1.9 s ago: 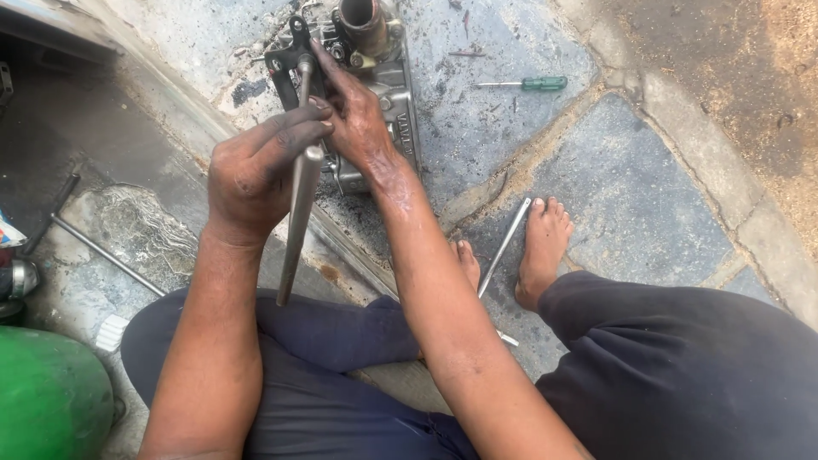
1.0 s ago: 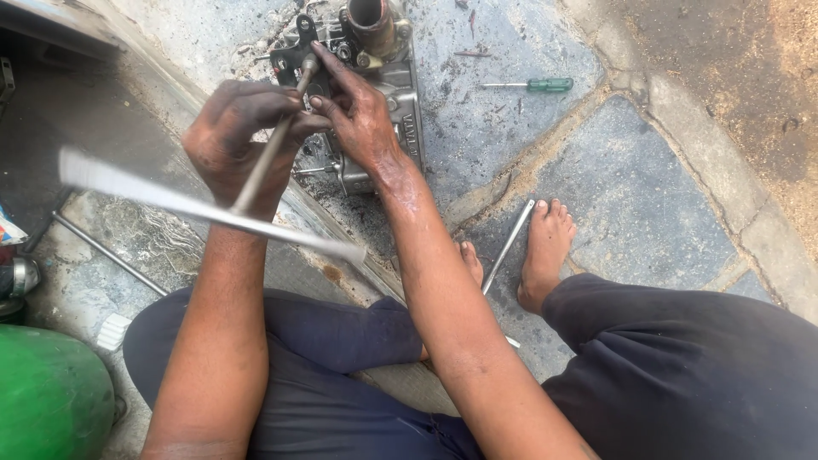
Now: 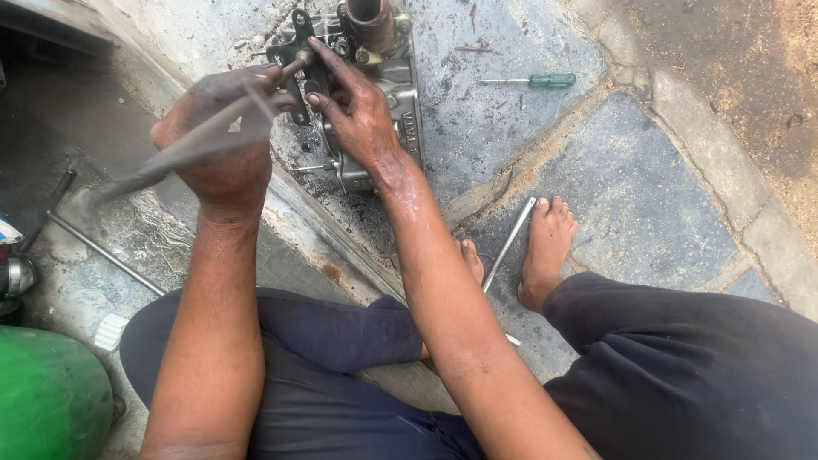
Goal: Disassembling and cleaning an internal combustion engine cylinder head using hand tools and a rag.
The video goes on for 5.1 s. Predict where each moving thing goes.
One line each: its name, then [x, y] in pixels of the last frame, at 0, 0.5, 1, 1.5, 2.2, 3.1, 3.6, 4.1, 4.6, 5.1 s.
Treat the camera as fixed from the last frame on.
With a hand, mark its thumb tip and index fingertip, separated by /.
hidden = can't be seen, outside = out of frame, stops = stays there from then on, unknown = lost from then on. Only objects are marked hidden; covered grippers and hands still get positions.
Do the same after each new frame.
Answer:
T-handle socket wrench: [230, 115] [201, 127] [182, 169] [293, 197] [270, 182] [434, 215] [438, 212] [329, 209] [317, 254] [306, 250]
black metal bracket: [293, 64] [301, 65] [302, 111] [369, 206] [491, 182] [466, 191] stops
left hand: [281, 87]/[269, 78] [279, 92]/[265, 87] [270, 136]/[258, 130] [345, 190]/[337, 185] [344, 184]/[345, 181] [431, 250]/[427, 238] [453, 225]/[448, 225] [346, 233]/[358, 198] [334, 194]/[334, 183] [288, 209]/[318, 213]
right hand: [304, 102]/[312, 41] [310, 98]/[318, 49] [313, 132]/[321, 88] [396, 202]/[387, 177] [504, 192]/[507, 180] [432, 217]/[441, 201] [459, 204]/[462, 197] [354, 250]/[334, 228] [326, 335]/[286, 321] [333, 296]/[315, 266]

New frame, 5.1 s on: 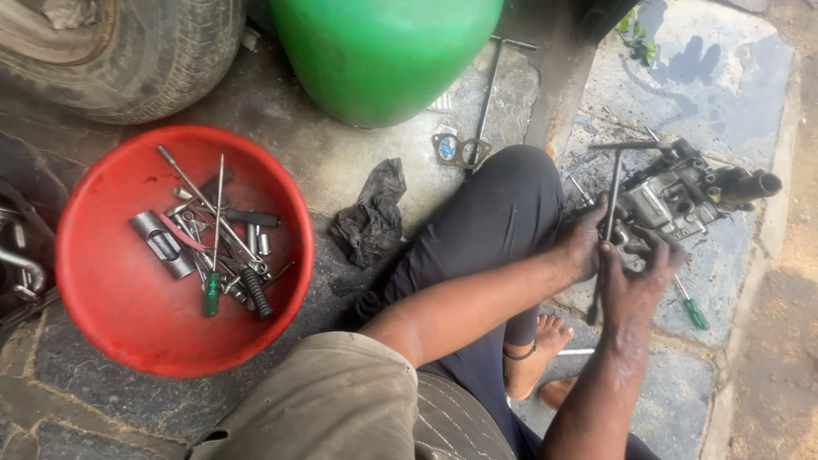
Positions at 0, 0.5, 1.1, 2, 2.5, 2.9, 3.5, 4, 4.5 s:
T-handle socket wrench: [610, 217] [765, 254] [752, 259] [686, 323] [608, 326] [595, 330] stops
dark greasy rag: [371, 217] [371, 217] [371, 217] [371, 217] [350, 219] [340, 211] [547, 155] [682, 180] [657, 183]
dark two-hole gasket: [460, 151] [479, 153] [421, 144] [389, 170] stops
left hand: [603, 196]/[618, 216] [487, 155]/[485, 114] [418, 173]/[399, 137] [384, 199]/[368, 154] [312, 213]/[308, 203] [309, 257]/[316, 221] [503, 150]/[506, 134] [673, 201]/[670, 179] [664, 186]/[664, 181]
right hand: [603, 245]/[638, 228] [690, 265]/[682, 254] [681, 269]/[672, 257] [651, 313]/[639, 315] [580, 318]/[572, 325] [568, 323]/[575, 333] [564, 330]/[574, 334] [573, 333]/[588, 336] [564, 336]/[581, 340]

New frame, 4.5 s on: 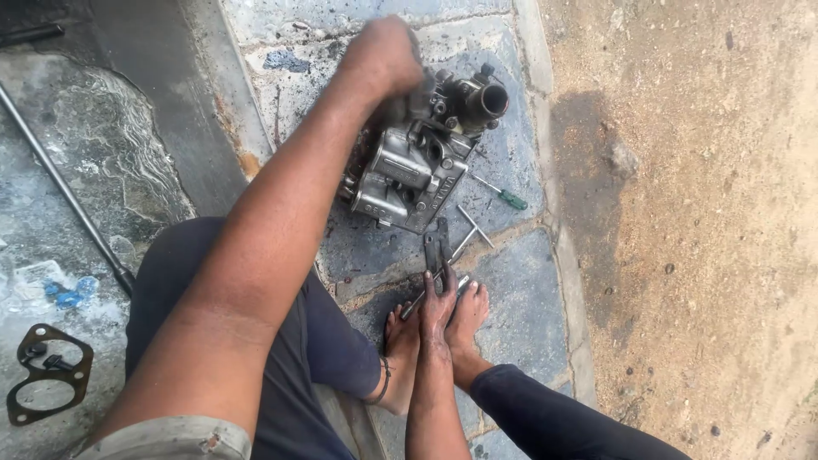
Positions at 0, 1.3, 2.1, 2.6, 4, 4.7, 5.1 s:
dark greasy rag: [403, 96] [409, 85] [412, 155] [416, 186] [423, 151] [411, 184] [416, 155]
left hand: [417, 80]/[414, 69] [381, 70]/[391, 59] [385, 185]/[379, 145] [424, 148]/[433, 151] [408, 192]/[449, 131] [424, 160]/[411, 117] [390, 167]/[377, 151]
right hand: [427, 273]/[443, 261] [424, 274]/[440, 260] [414, 275]/[430, 258] [428, 271]/[443, 255] [433, 266]/[445, 251] [458, 260]/[461, 244] [429, 254]/[438, 236]

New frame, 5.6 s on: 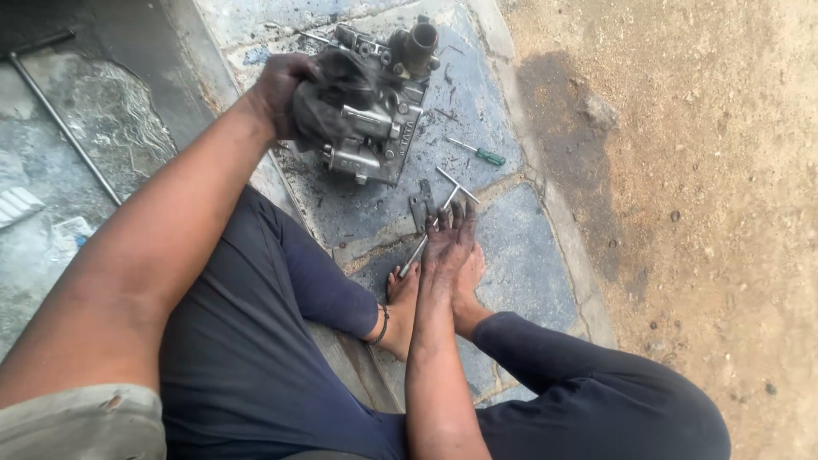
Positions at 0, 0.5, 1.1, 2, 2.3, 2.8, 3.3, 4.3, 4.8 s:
dark greasy rag: [335, 96] [343, 149] [371, 143] [384, 154] [379, 177] [324, 99] [370, 122] [449, 162] [354, 195]
left hand: [323, 81]/[352, 73] [347, 132]/[346, 118] [387, 184]/[377, 139] [353, 204]/[362, 168] [382, 171]/[380, 161] [305, 65]/[325, 60] unknown
right hand: [473, 220]/[470, 202] [462, 217]/[459, 200] [451, 212]/[448, 198] [444, 211]/[444, 197] [448, 212]/[450, 197] [466, 213]/[464, 196] [450, 209]/[444, 204] [490, 206]/[443, 160] [442, 227]/[440, 227]

